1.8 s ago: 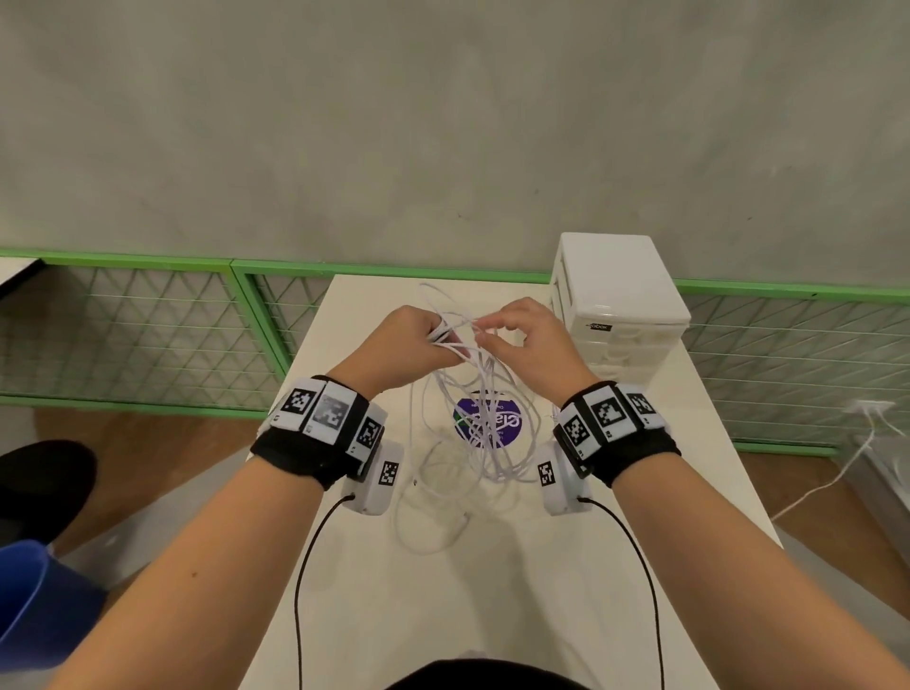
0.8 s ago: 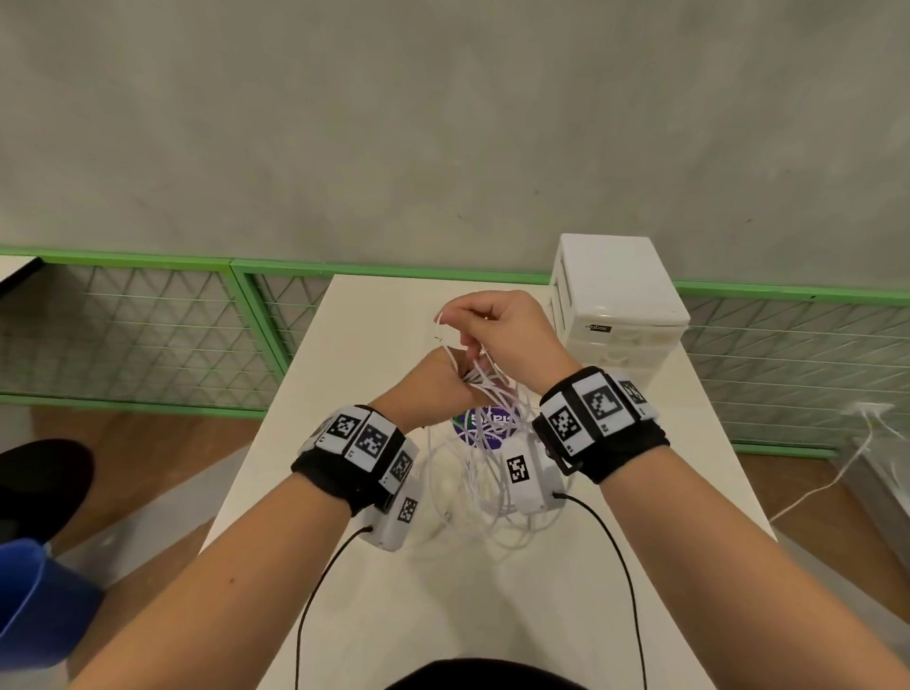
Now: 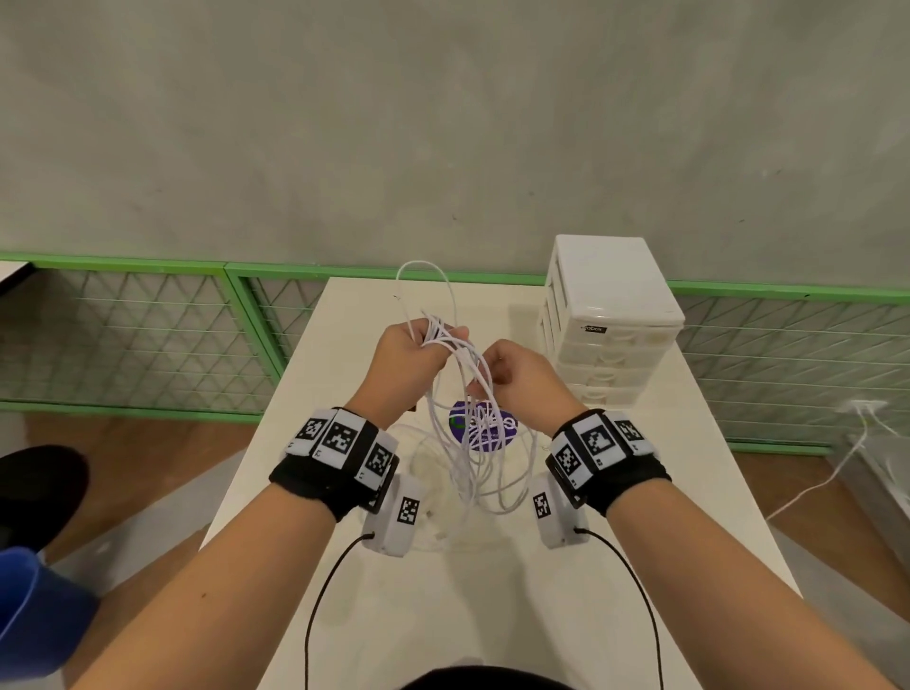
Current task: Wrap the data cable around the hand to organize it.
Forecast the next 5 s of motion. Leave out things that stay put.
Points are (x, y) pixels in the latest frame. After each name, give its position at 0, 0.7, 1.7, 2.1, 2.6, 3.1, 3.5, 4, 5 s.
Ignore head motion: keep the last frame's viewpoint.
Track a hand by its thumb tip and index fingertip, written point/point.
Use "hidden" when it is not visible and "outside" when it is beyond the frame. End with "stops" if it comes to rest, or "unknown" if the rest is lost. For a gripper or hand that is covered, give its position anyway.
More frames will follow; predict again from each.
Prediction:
white data cable bundle: (475, 398) (492, 435) (474, 399) (457, 347) (437, 353) (435, 379) (438, 379) (452, 376) (463, 412)
left hand: (459, 331)/(463, 346) (483, 398)/(479, 413) (437, 333)/(445, 357) (424, 283)/(434, 303) (396, 298)/(411, 295) (385, 318)/(396, 314) (394, 319)/(407, 314) (403, 313)/(423, 315) (400, 351)/(411, 363)
right hand: (471, 388)/(475, 377) (507, 275)/(511, 266) (503, 327)/(484, 319) (530, 243)/(508, 230) (504, 263)/(487, 261) (520, 447)/(506, 455) (521, 420)/(503, 412) (462, 433)/(466, 430) (522, 439)/(512, 431)

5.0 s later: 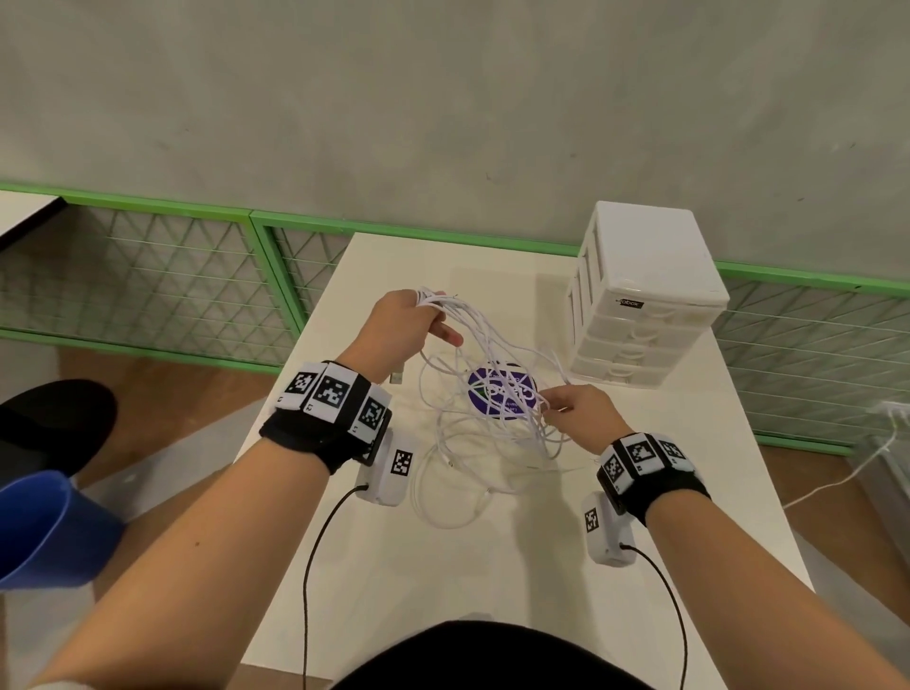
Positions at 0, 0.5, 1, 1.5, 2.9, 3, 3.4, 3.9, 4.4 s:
white data cable bundle: (486, 377) (493, 366) (489, 358) (484, 357) (471, 338) (470, 338) (483, 339) (484, 366) (443, 364)
left hand: (429, 309)/(439, 322) (440, 293)/(443, 299) (439, 285)/(462, 286) (429, 276)/(435, 292) (431, 269)/(441, 282) (437, 264)/(448, 280) (483, 315)/(471, 320) (491, 363)/(476, 369) (396, 335)/(383, 340)
right hand: (543, 410)/(534, 401) (535, 413)/(530, 413) (515, 425)/(517, 417) (521, 396)/(518, 411) (510, 365)/(515, 362) (507, 368)/(515, 349) (500, 352)/(501, 336) (497, 336)/(507, 334) (553, 312)/(569, 316)

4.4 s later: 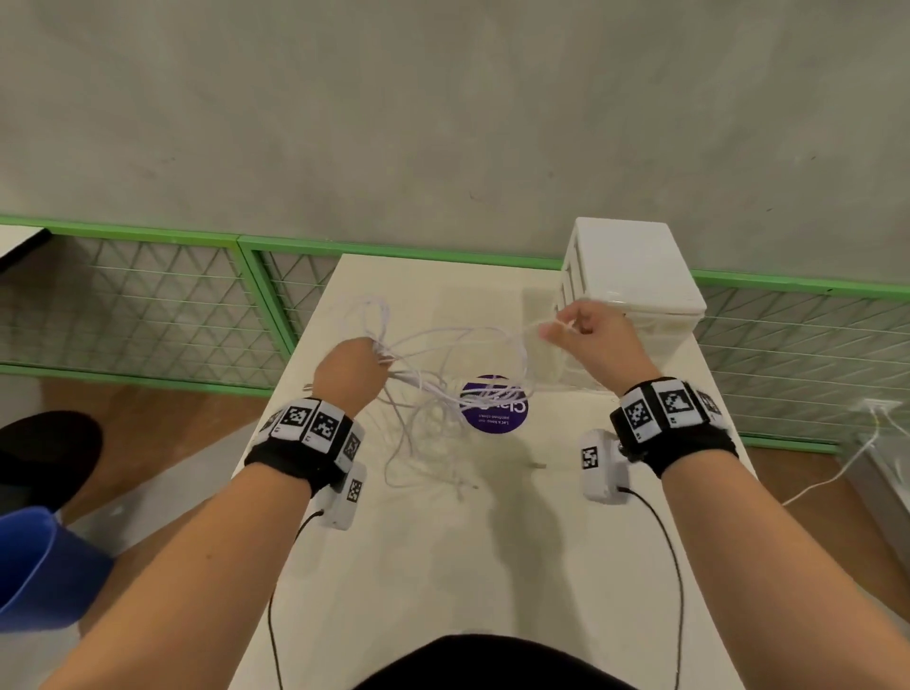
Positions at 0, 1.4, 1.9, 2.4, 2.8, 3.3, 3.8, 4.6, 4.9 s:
white data cable bundle: (434, 381) (440, 387) (413, 398) (442, 408) (449, 431) (461, 390) (440, 436) (483, 409) (481, 409)
left hand: (386, 355)/(373, 360) (362, 374)/(349, 373) (326, 357)/(325, 363) (332, 420)/(334, 419) (408, 406)/(383, 416) (435, 334)/(411, 359) (434, 370)/(404, 376) (479, 293)/(454, 320) (473, 300)/(456, 326)
right hand: (538, 326)/(553, 330) (574, 319)/(560, 362) (594, 371)/(581, 414) (654, 342)/(650, 324) (579, 321)/(574, 321) (594, 277)/(575, 255) (563, 347)/(562, 330) (487, 317)/(480, 318) (488, 315)/(488, 315)

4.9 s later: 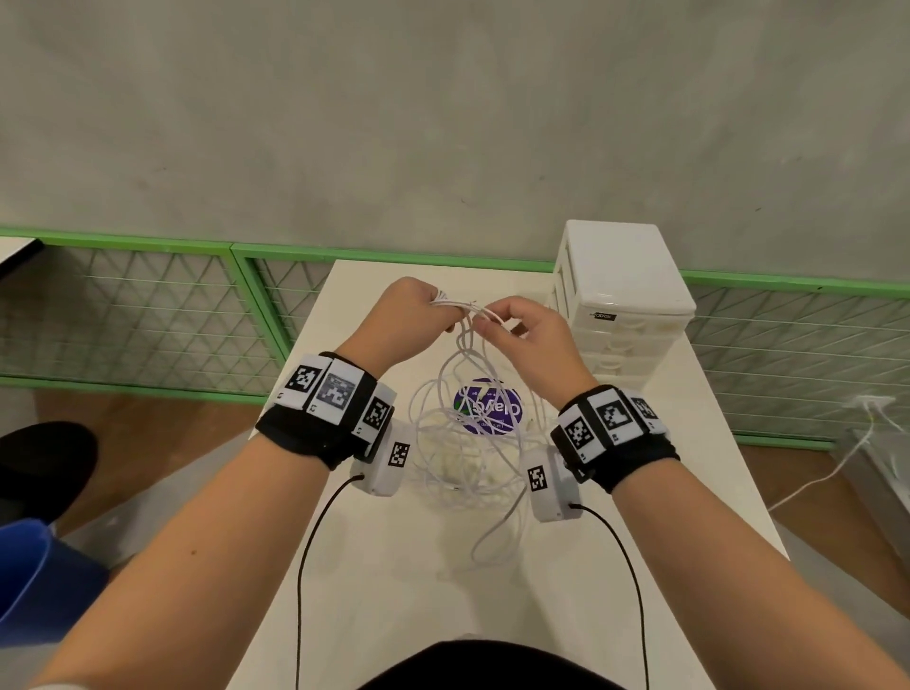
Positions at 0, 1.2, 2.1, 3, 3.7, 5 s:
white data cable bundle: (472, 413) (443, 391) (456, 392) (425, 375) (445, 356) (446, 344)
left hand: (462, 305)/(446, 330) (385, 262)/(379, 293) (444, 322)/(433, 326) (371, 305)/(380, 322) (426, 257)/(436, 277) (439, 253)/(436, 276)
right hand: (478, 319)/(478, 319) (566, 332)/(553, 341) (516, 234)/(477, 259) (587, 294)/(578, 296) (512, 394)/(505, 371) (461, 365)/(475, 319)

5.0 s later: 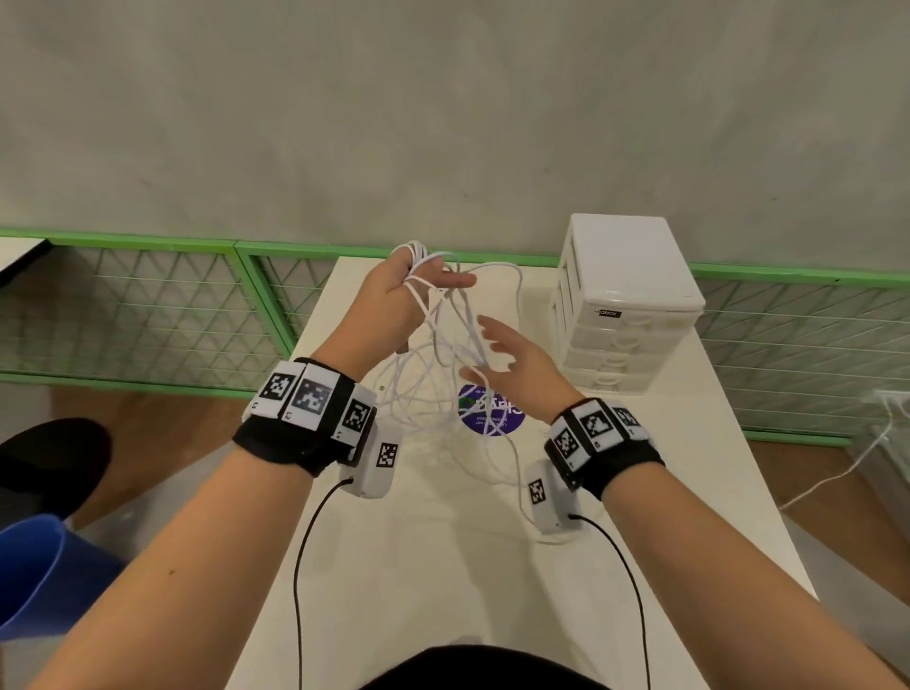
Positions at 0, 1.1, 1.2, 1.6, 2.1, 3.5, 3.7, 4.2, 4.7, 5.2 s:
white data cable bundle: (444, 344) (456, 334) (459, 336) (473, 347) (472, 352) (432, 358) (432, 358) (429, 334) (419, 343) (450, 338)
left hand: (434, 252)/(432, 275) (441, 315)/(423, 311) (419, 303)/(415, 297) (437, 293)/(423, 302) (453, 282)/(449, 282) (344, 270)/(328, 295) (392, 271)/(367, 289) (385, 239)/(366, 250) (374, 246)/(354, 260) (423, 250)/(399, 263)
right hand: (460, 365)/(475, 318) (482, 282)/(478, 257) (482, 332)/(484, 309) (570, 322)/(506, 357) (458, 424)/(454, 401) (565, 399)/(570, 394) (563, 416)/(548, 401) (517, 446)/(485, 448) (499, 419)/(490, 429) (490, 417)/(479, 424)

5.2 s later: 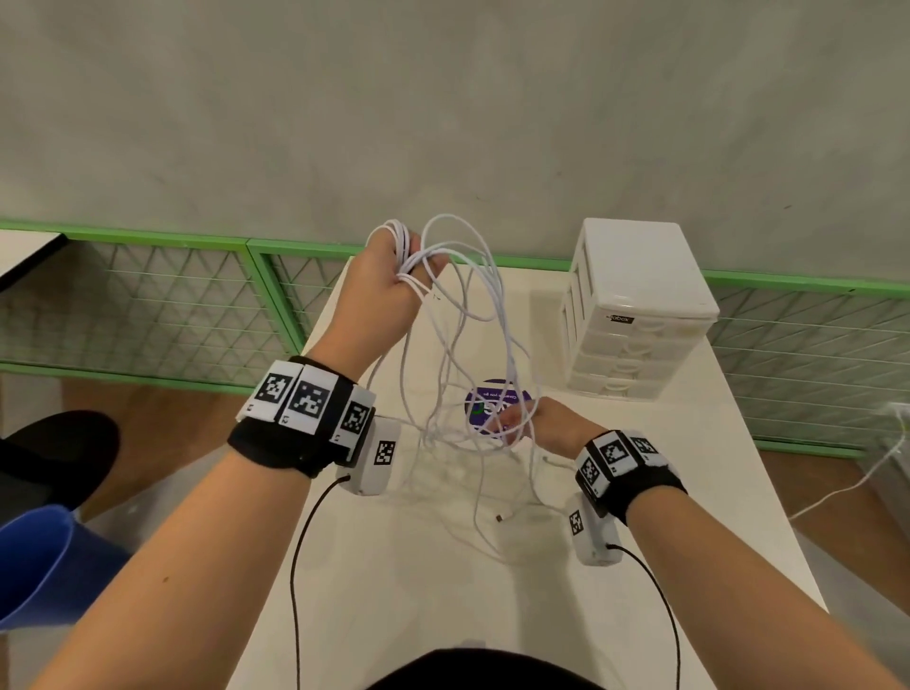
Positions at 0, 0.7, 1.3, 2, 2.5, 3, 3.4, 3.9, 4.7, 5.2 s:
white data cable bundle: (462, 341) (441, 335) (432, 316) (418, 325) (441, 318) (428, 334) (420, 339) (415, 331) (420, 310) (431, 279)
left hand: (439, 253)/(415, 265) (354, 225)/(337, 244) (352, 239)/(335, 261) (362, 240)/(345, 253) (418, 228)/(415, 247) (380, 237)/(387, 253) (348, 269)/(364, 275) (355, 239)/(351, 270) (364, 204)/(358, 233) (367, 162)/(376, 186)
right hand: (500, 421)/(488, 428) (591, 395)/(590, 419) (553, 303)/(552, 285) (541, 314)/(532, 314) (497, 378)/(499, 383) (529, 314)/(527, 322) (618, 254)/(611, 261) (610, 354)/(606, 355) (640, 444)/(634, 442) (518, 456)/(494, 436)

